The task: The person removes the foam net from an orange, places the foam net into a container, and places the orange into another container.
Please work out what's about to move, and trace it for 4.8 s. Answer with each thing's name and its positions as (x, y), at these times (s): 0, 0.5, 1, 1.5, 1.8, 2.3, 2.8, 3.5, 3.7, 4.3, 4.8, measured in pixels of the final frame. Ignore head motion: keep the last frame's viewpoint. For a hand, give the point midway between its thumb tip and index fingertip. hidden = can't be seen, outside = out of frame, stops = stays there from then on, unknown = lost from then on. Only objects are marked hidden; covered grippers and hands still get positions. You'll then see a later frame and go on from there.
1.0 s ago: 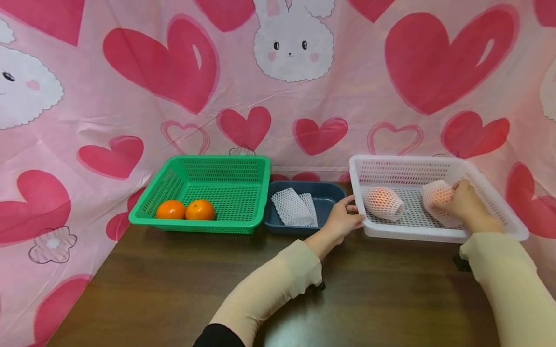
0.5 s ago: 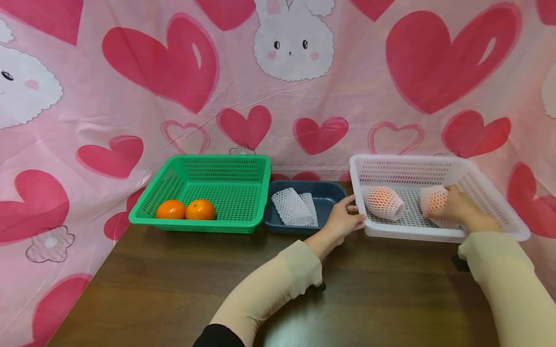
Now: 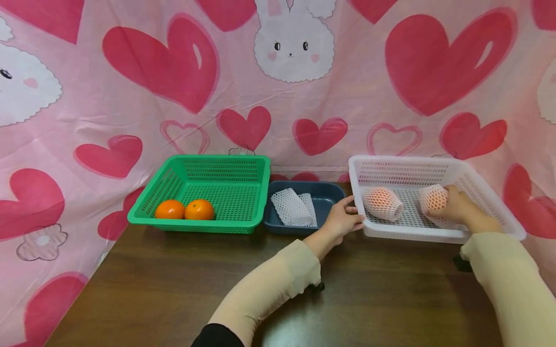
orange: (436, 201) (437, 198) (432, 189) (419, 186) (407, 187) (381, 196) (354, 213) (327, 237) (321, 243) (308, 252) (304, 258)
white foam net: (435, 202) (435, 199) (430, 189) (416, 185) (404, 186) (380, 195) (352, 213) (325, 237) (319, 242) (307, 252) (303, 258)
left hand: (363, 208) (362, 210) (359, 211) (351, 209) (341, 210) (324, 213) (310, 223) (300, 243) (298, 249) stops
right hand: (443, 201) (443, 199) (434, 190) (416, 185) (403, 186) (377, 195) (347, 211) (320, 236) (314, 241) (304, 250) (301, 255)

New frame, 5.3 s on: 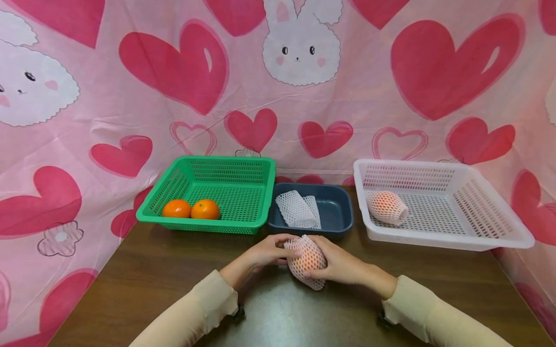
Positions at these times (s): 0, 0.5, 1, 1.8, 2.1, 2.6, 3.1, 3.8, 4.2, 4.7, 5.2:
white foam net: (307, 260) (307, 260) (307, 261) (308, 262) (308, 261) (306, 261) (303, 259) (305, 260) (304, 259) (300, 255) (297, 254)

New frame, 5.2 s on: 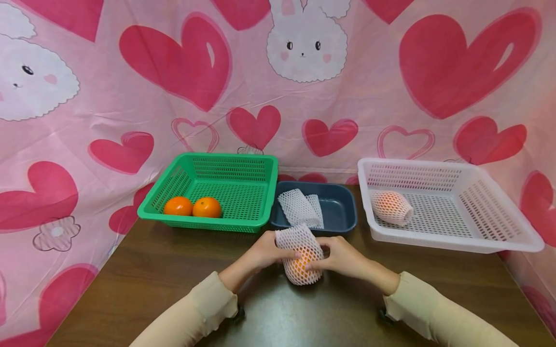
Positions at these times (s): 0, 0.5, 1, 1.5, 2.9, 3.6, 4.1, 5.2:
orange: (303, 265) (302, 266) (302, 266) (302, 267) (299, 266) (299, 266) (300, 267) (289, 256)
white foam net: (300, 254) (299, 252) (298, 248) (297, 243) (323, 201) (318, 208) stops
left hand: (298, 252) (298, 246) (299, 249) (300, 250) (307, 263) (307, 262) (306, 262) (296, 247)
right hand: (304, 261) (304, 260) (303, 255) (305, 254) (328, 206) (325, 207) (321, 217) (318, 204)

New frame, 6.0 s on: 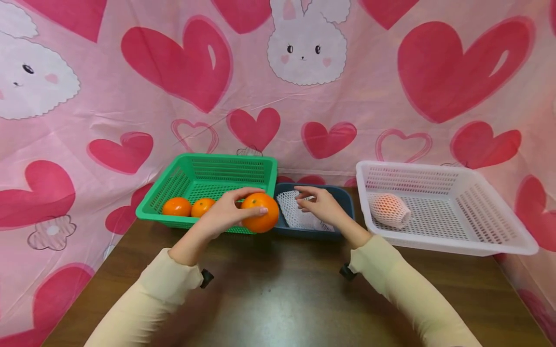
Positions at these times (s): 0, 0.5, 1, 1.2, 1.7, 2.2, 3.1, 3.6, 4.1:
orange: (260, 212) (243, 196) (241, 198) (240, 200) (241, 206) (240, 209) stops
left hand: (264, 201) (247, 185) (242, 189) (242, 192) (243, 198) (243, 202) (243, 202) (244, 202) (247, 198)
right hand: (296, 195) (276, 205) (271, 206) (269, 208) (268, 208) (268, 207) (269, 209) (270, 214) (271, 218)

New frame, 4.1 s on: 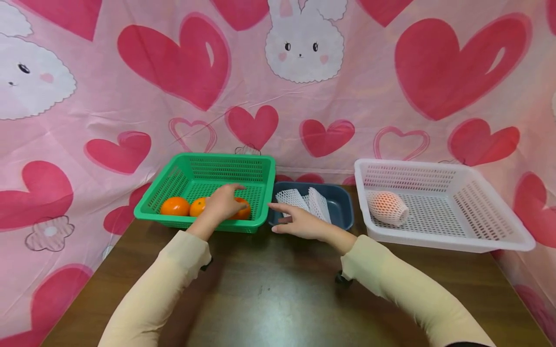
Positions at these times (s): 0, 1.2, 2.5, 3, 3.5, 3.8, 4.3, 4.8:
left hand: (245, 197) (287, 203) (352, 218) (365, 215) stops
right hand: (269, 217) (330, 206) (386, 194) (385, 198) (384, 204) (383, 204) (388, 206) (389, 205)

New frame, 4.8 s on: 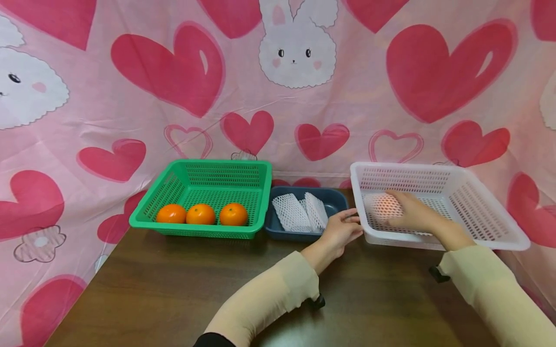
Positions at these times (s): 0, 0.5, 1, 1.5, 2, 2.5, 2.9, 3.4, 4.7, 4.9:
orange wrapped in white foam net: (385, 207) (388, 206) (386, 205) (374, 211) (358, 222) (337, 233) (324, 243) (315, 251) (304, 260) (304, 260)
left hand: (364, 220) (362, 220) (360, 227) (352, 229) (342, 241) (328, 243) (313, 244) (306, 247) (298, 252) (298, 253)
right hand: (386, 208) (391, 208) (387, 208) (375, 217) (358, 226) (338, 237) (325, 248) (317, 257) (308, 256) (308, 256)

